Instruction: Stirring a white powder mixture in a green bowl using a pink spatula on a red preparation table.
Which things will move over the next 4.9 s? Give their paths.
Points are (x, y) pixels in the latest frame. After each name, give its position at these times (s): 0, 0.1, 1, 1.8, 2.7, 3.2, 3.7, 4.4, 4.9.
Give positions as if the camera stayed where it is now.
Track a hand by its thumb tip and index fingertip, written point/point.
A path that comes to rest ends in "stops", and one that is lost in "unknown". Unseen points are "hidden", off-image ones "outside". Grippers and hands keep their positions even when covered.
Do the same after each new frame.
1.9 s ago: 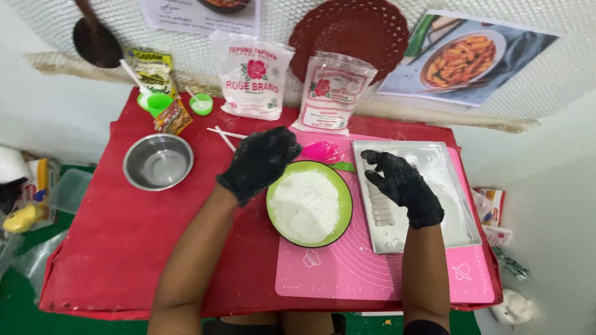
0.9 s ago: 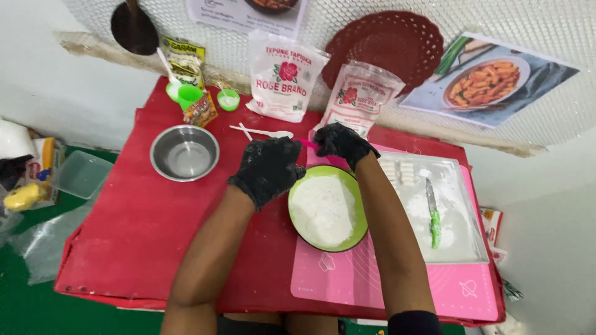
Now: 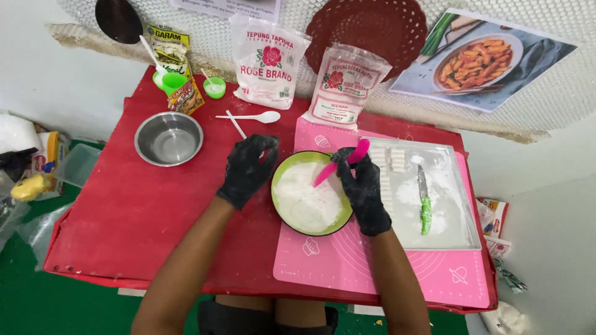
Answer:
pink plastic spatula: (342, 163) (345, 161) (370, 161) (313, 181) (318, 182) (322, 189) (329, 185) (335, 184) (326, 185)
left hand: (276, 148)/(277, 140) (279, 159)/(279, 150) (282, 163)/(278, 152) stops
right hand: (338, 157)/(338, 156) (333, 164)/(337, 157) (357, 174)/(361, 165) (312, 191)/(312, 180) (319, 190)/(318, 181) (324, 198)/(325, 189) (330, 197)/(329, 186) (334, 197)/(335, 189) (326, 197)/(327, 189)

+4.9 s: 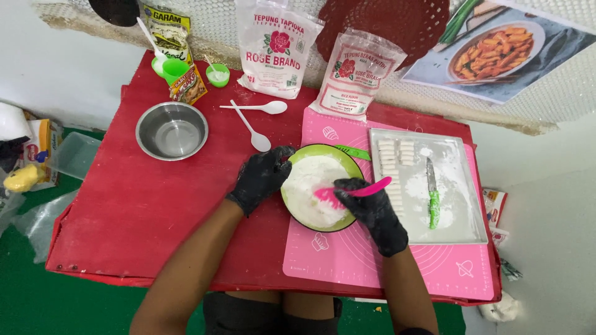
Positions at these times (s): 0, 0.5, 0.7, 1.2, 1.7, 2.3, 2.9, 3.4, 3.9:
pink plastic spatula: (352, 193) (354, 196) (339, 200) (342, 190) (335, 190) (330, 181) (343, 184) (336, 191) (333, 188)
left hand: (290, 162)/(288, 148) (289, 164)/(288, 148) (291, 163)/(289, 149) (290, 163)/(290, 148) (291, 165)/(291, 150) (290, 165)/(290, 149) (303, 184)/(294, 166) (293, 169)/(288, 151) (308, 189)/(303, 174)
right hand: (337, 195)/(337, 187) (332, 203)/(334, 194) (318, 206)/(318, 197) (317, 194)/(319, 186) (317, 187)/(319, 180) (314, 179)/(317, 169) (326, 182)/(329, 175) (318, 192)/(319, 182) (317, 187)/(318, 176)

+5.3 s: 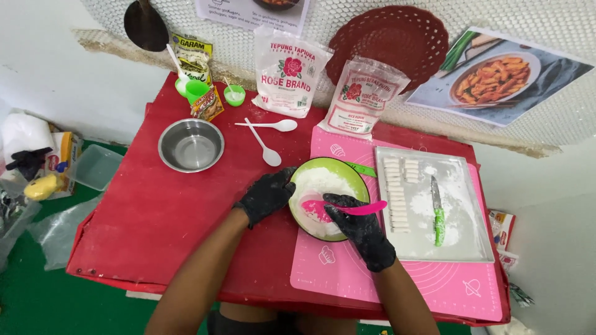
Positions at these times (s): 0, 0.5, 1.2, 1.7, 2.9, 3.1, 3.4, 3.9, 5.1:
pink plastic spatula: (343, 208) (347, 210) (348, 211) (358, 205) (336, 214) (353, 202) (362, 200) (363, 202) (360, 208)
right hand: (325, 210)/(324, 200) (329, 211)/(328, 201) (326, 207)/(326, 199) (338, 198)/(337, 191) (323, 203)/(319, 195) (335, 196)/(335, 189) (348, 189)/(349, 178) (351, 194)/(351, 175) (338, 205)/(338, 190)

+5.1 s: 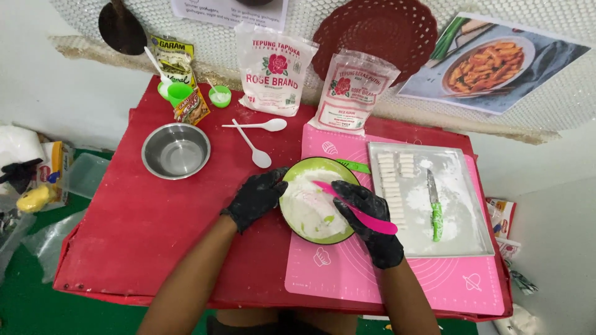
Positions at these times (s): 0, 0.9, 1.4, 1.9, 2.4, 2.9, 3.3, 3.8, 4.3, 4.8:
pink plastic spatula: (353, 209) (328, 208) (358, 205) (342, 216) (347, 204) (345, 197) (341, 204) (334, 213) (338, 212) (352, 207)
left hand: (295, 180)/(286, 170) (296, 195)/(293, 178) (288, 186)/(284, 168) (288, 186)/(283, 166) (291, 183)/(283, 166) (291, 188)/(286, 168) (290, 186)/(285, 169) (293, 187)/(286, 171) (294, 187)/(285, 174) (294, 184)/(288, 189)
right hand: (330, 206)/(329, 191) (326, 199)/(321, 187) (345, 200)/(349, 179) (322, 208)/(324, 198) (338, 195)/(336, 186) (333, 190)/(333, 181) (323, 196)/(323, 182) (333, 199)/(325, 186) (324, 209)/(327, 188) (339, 199)/(337, 183)

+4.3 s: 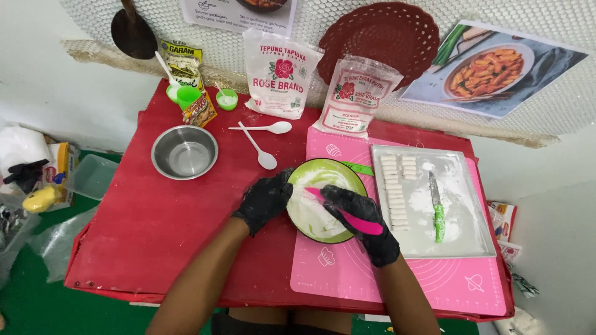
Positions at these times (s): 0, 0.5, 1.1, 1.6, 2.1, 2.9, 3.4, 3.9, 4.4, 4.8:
pink plastic spatula: (342, 212) (356, 207) (362, 188) (374, 227) (366, 181) (380, 198) (375, 199) (365, 190) (357, 174) (362, 195)
green bowl of white powder: (327, 201) (326, 200) (327, 200) (328, 198) (332, 191) (331, 186) (330, 187) (318, 183) (318, 179) (316, 176)
left hand: (299, 187)/(290, 175) (299, 185)/(293, 190) (291, 229)/(296, 188) (298, 221)/(294, 196) (304, 214)/(300, 187) (317, 228)/(301, 205) (307, 218)/(297, 200) (317, 234)/(305, 210) (292, 211)/(282, 186) (291, 203)/(290, 157)
right hand: (328, 209)/(331, 189) (343, 199)/(342, 183) (347, 183)/(347, 168) (356, 218)/(356, 206) (359, 175)/(357, 159) (361, 194)/(367, 177) (361, 193)/(363, 180) (356, 186)/(361, 168) (353, 165)/(350, 153) (354, 183)/(355, 165)

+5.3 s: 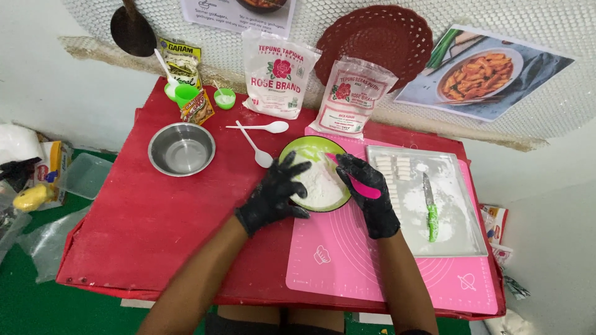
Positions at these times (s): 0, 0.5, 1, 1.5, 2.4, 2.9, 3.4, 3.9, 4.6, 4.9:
pink plastic spatula: (351, 179) (362, 186) (367, 190) (352, 201) (369, 196) (355, 198) (356, 205) (373, 193) (365, 199) (361, 200)
green bowl of white powder: (316, 174) (318, 175) (321, 178) (325, 185) (328, 186) (329, 184) (331, 187) (333, 191) stops
left hand: (311, 216)/(301, 197) (294, 206)/(290, 189) (296, 210)/(294, 187) (312, 228)/(303, 216) (313, 227)/(309, 205) (309, 217)/(303, 203) (304, 217)/(302, 195) (305, 221)/(310, 174) stops
right hand: (338, 171)/(344, 156) (349, 173)/(354, 156) (355, 180)/(357, 168) (341, 196)/(339, 183) (356, 184)/(357, 175) (344, 188)/(345, 179) (338, 205)/(335, 192) (360, 185)/(354, 179) (356, 187)/(356, 173) (349, 194)/(350, 179)

